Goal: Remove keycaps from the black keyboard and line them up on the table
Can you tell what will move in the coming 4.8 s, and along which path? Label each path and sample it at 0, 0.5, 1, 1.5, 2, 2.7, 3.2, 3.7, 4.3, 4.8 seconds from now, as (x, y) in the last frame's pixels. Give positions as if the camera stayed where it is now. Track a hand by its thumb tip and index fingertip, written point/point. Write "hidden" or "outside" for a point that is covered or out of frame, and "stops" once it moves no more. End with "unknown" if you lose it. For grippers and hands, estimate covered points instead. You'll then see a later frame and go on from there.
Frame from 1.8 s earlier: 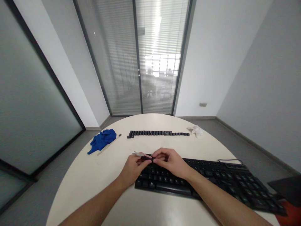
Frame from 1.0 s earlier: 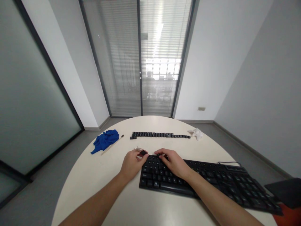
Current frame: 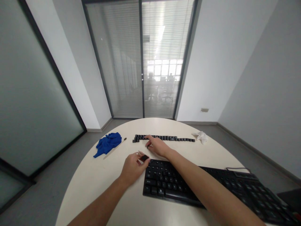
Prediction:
wire keycap puller with dark handle: (144, 158) (143, 158) (144, 158) (144, 158) (144, 158) (152, 163) (159, 167) (158, 165) (156, 161) (155, 164)
black keycap: (147, 146) (142, 139) stops
left hand: (149, 158)/(149, 160) (148, 158)/(147, 159) (148, 158)/(147, 159) (148, 158)/(147, 160) (148, 158)/(147, 160) (158, 168)/(159, 167) (163, 170)/(162, 170) (162, 168)/(160, 172) (161, 165)/(160, 169) (162, 167)/(162, 166)
right hand: (150, 147)/(144, 139) (145, 142)/(140, 136) (143, 141)/(139, 136) (143, 141)/(138, 136) (144, 141)/(138, 136) (162, 151)/(159, 146) (170, 169)/(168, 163) (169, 169)/(165, 165) (169, 168)/(162, 166) (166, 176)/(164, 169)

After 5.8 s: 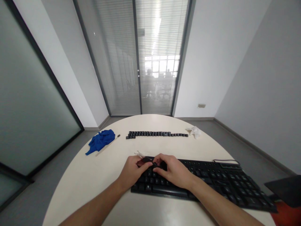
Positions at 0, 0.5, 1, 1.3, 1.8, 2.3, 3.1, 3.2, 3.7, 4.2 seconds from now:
wire keycap puller with dark handle: (145, 161) (145, 165) (146, 169) (146, 168) (145, 164) (144, 164) (144, 161) (145, 162) (142, 159) (141, 159)
black keycap: (155, 164) (155, 163) (156, 162) (157, 163) (158, 162) (159, 162) (157, 165) (157, 165) (154, 163) (152, 153)
left hand: (151, 162)/(152, 165) (151, 165)/(154, 164) (153, 170)/(155, 167) (152, 169)/(155, 165) (150, 165)/(153, 163) (150, 165)/(152, 164) (149, 164)/(147, 166) (149, 164)/(147, 167) (146, 161)/(142, 166) (145, 162)/(141, 166)
right hand: (155, 169)/(154, 164) (156, 167)/(154, 161) (159, 165)/(155, 159) (158, 168)/(155, 159) (157, 168)/(158, 161) (156, 168)/(159, 161) (156, 170)/(156, 163) (155, 171)/(155, 163) (156, 166)/(154, 162) (155, 156)/(152, 154)

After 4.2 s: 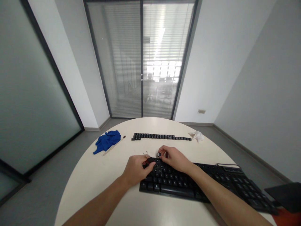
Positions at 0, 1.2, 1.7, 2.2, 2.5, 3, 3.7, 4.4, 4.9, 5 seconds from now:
wire keycap puller with dark handle: (150, 159) (148, 159) (148, 159) (148, 159) (148, 160) (152, 163) (156, 162) (158, 162) stops
black keycap: (159, 154) (143, 139) stops
left hand: (154, 162)/(149, 167) (151, 161)/(147, 164) (151, 161)/(147, 165) (151, 161)/(148, 165) (152, 161)/(149, 165) (158, 167)/(157, 167) (159, 166)/(155, 169) (160, 165)/(160, 164) (162, 168)/(161, 169) (161, 167)/(160, 168)
right hand: (162, 158)/(159, 155) (145, 140)/(143, 138) (145, 139)/(143, 137) (145, 139)/(143, 137) (145, 139)/(144, 136) (155, 149)/(150, 141) (166, 164)/(161, 159) (164, 164)/(159, 158) stops

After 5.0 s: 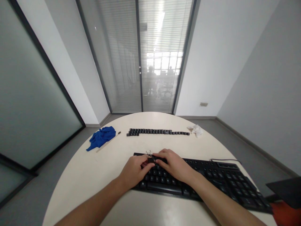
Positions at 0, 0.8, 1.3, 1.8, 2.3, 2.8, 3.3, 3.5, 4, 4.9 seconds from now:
wire keycap puller with dark handle: (151, 160) (149, 158) (146, 155) (142, 152) (143, 159) (144, 158) (142, 156) (140, 155) (139, 161) (139, 160)
black keycap: hidden hidden hidden (153, 160) (153, 158) (153, 156) (152, 153) (151, 152) (144, 141) (140, 134)
left hand: (154, 164)/(152, 165) (152, 161)/(150, 165) (151, 158)/(151, 160) (147, 154)/(147, 154) (151, 160)/(152, 161) (151, 160)/(153, 159) (147, 157)/(148, 158) (145, 156)/(144, 158) (145, 161)/(146, 161) (145, 159)/(145, 160)
right hand: (156, 160)/(152, 155) (157, 161)/(152, 155) (157, 161)/(152, 155) (156, 163)/(149, 157) (154, 162)/(152, 158) (154, 161)/(153, 154) (155, 155)/(153, 153) (153, 153)/(151, 152) (147, 140)/(146, 140) (142, 134)/(141, 133)

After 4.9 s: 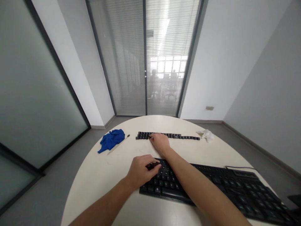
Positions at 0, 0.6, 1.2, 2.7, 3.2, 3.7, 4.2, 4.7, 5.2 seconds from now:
wire keycap puller with dark handle: (153, 164) (153, 165) (153, 165) (157, 162) (159, 164) (165, 166) (163, 163) (157, 158) (160, 167)
left hand: (159, 164)/(158, 165) (159, 165)/(159, 166) (159, 165)/(159, 166) (163, 165)/(162, 162) (165, 168)/(163, 167) (169, 171)/(167, 171) (166, 167)/(162, 171) (164, 162)/(162, 163) (167, 169)/(166, 169)
right hand: (151, 138)/(150, 136) (151, 139)/(150, 136) (152, 139)/(150, 136) (182, 172)/(174, 163) (172, 168)/(164, 166) (171, 167)/(164, 167) (171, 167)/(164, 167) (173, 166)/(165, 166) (168, 170)/(168, 166)

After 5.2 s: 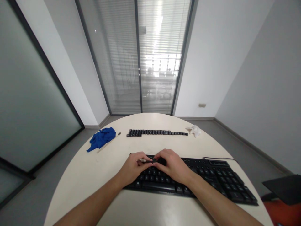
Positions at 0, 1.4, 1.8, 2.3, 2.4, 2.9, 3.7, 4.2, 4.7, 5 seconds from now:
black keyboard: (192, 177) (192, 177) (192, 177) (192, 177) (192, 177) (192, 177) (192, 177) (189, 177) (185, 176) (183, 176)
wire keycap puller with dark handle: (146, 161) (150, 169) (145, 161) (145, 162) (146, 162) (146, 163) (146, 162) (146, 158) (146, 158) (149, 160)
black keycap: (154, 161) (155, 153) (153, 149) (144, 138) (144, 137) (143, 135) stops
left hand: (153, 162)/(152, 163) (147, 166)/(156, 167) (151, 163)/(153, 161) (152, 164)/(153, 162) (152, 164)/(153, 162) (152, 165)/(153, 162) (152, 165)/(154, 162) (151, 161)/(153, 161) (150, 161)/(151, 161) (152, 163)/(152, 165)
right hand: (154, 164)/(154, 160) (157, 154)/(155, 153) (156, 148)/(155, 147) (148, 137)/(146, 138) (148, 135)/(146, 137) (145, 134)/(143, 134) (145, 134)/(144, 131) (156, 159)/(153, 147) (156, 184)/(151, 154) (151, 183)/(147, 158)

